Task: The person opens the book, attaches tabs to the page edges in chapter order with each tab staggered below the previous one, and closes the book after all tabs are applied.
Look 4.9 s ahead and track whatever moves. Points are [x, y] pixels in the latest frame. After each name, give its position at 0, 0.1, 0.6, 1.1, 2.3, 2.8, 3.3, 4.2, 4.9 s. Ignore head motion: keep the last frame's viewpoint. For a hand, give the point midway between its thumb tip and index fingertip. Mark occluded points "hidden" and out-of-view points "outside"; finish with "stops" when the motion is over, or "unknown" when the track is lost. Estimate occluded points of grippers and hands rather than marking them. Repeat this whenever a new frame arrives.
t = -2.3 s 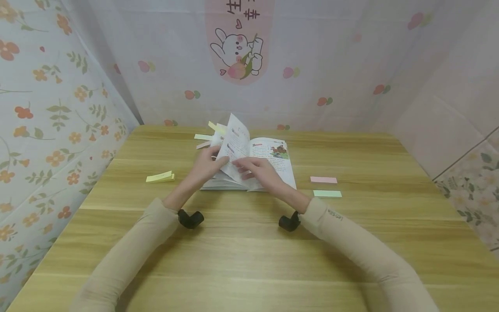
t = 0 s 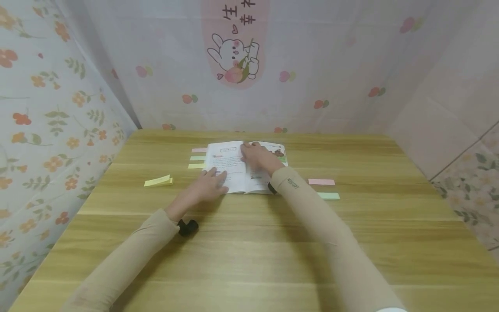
left hand: [229, 180] [229, 180] [229, 181] [229, 181] [229, 181] [225, 175] [216, 168] [177, 171] [159, 185]
right hand: [242, 153] [243, 152] [243, 156] [244, 167] [248, 188] [247, 184] [254, 182] [259, 182] [259, 182]

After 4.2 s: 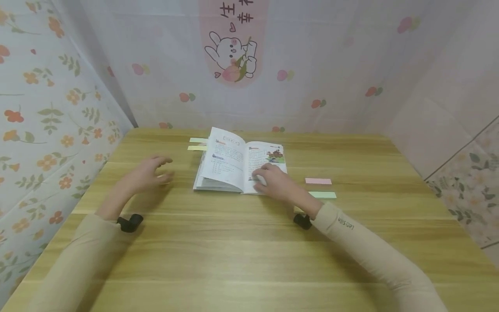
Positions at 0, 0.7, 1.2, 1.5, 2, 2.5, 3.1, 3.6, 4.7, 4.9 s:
yellow sticky tab pad: hidden [156, 179] [158, 176] [160, 167] [170, 164] [186, 162] [220, 162] [234, 163] [245, 167] [242, 168]
left hand: [173, 170] [155, 185] [155, 182] [158, 174] [168, 169] [186, 168] [219, 167] [233, 166] [244, 170] [241, 171]
right hand: [256, 182] [257, 182] [258, 182] [257, 181] [250, 176] [240, 184] [246, 173] [256, 158] [261, 163] [264, 161]

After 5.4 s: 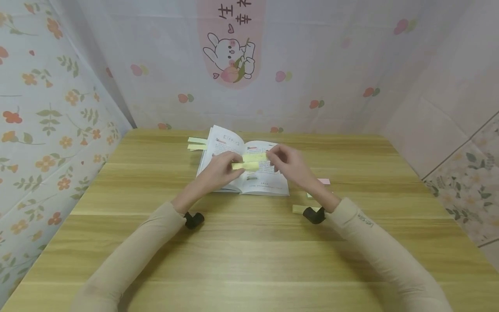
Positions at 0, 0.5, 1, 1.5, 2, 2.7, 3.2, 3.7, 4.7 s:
yellow sticky tab pad: [246, 166] [258, 162] [273, 158] [288, 157] [299, 157] [306, 168] [309, 174] stops
single yellow sticky tab: [255, 157] [266, 150] [277, 148] [289, 142] [303, 140] [310, 140] [311, 141] [310, 141] [294, 135]
left hand: [246, 167] [258, 163] [271, 161] [289, 157] [300, 157] [307, 167] [308, 173] [303, 162] [270, 158]
right hand: [269, 157] [282, 150] [293, 148] [306, 144] [320, 144] [327, 143] [328, 144] [327, 145] [311, 137]

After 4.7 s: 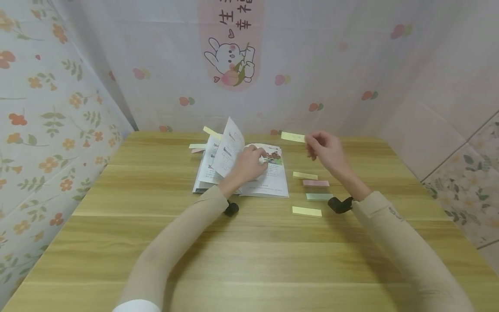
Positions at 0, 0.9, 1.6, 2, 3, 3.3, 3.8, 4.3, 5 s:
single yellow sticky tab: [293, 137] [286, 152] [286, 165] [286, 170] [288, 173] [286, 173] [283, 174] stops
left hand: [270, 160] [265, 165] [269, 168] [272, 172] [275, 181] [276, 180] [277, 179] [277, 180] [272, 179]
right hand: [309, 139] [300, 152] [300, 164] [299, 169] [302, 172] [296, 169] [283, 181] [287, 182] [290, 180]

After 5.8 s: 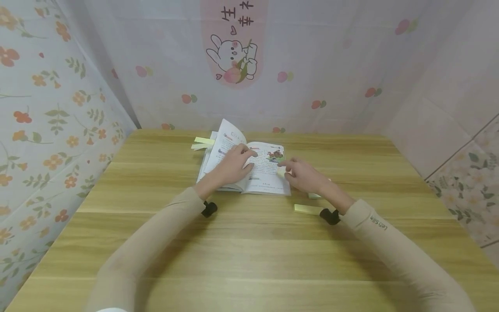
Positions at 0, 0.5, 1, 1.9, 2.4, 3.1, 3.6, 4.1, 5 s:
blue-covered illustrated book: [244, 166] [244, 166] [245, 165] [244, 165] [243, 165] [246, 163] [253, 162] [259, 163] [265, 162]
left hand: [257, 160] [242, 152] [222, 146] [205, 166] [203, 167] [211, 156] [228, 149] [247, 155] [263, 171]
right hand: [285, 170] [280, 163] [267, 163] [243, 172] [234, 176] [227, 175] [233, 161] [248, 152] [281, 164]

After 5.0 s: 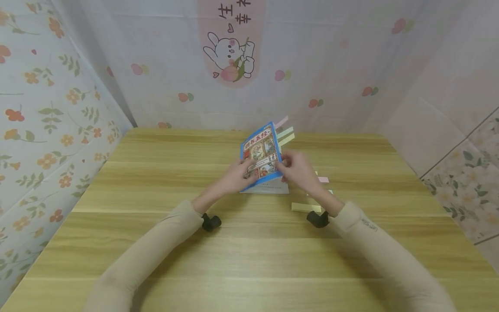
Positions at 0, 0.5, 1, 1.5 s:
blue-covered illustrated book: [263, 160] [263, 165] [257, 166] [249, 157]
left hand: [260, 170] [260, 181] [256, 182] [248, 174]
right hand: [278, 163] [287, 186] [282, 187] [273, 178]

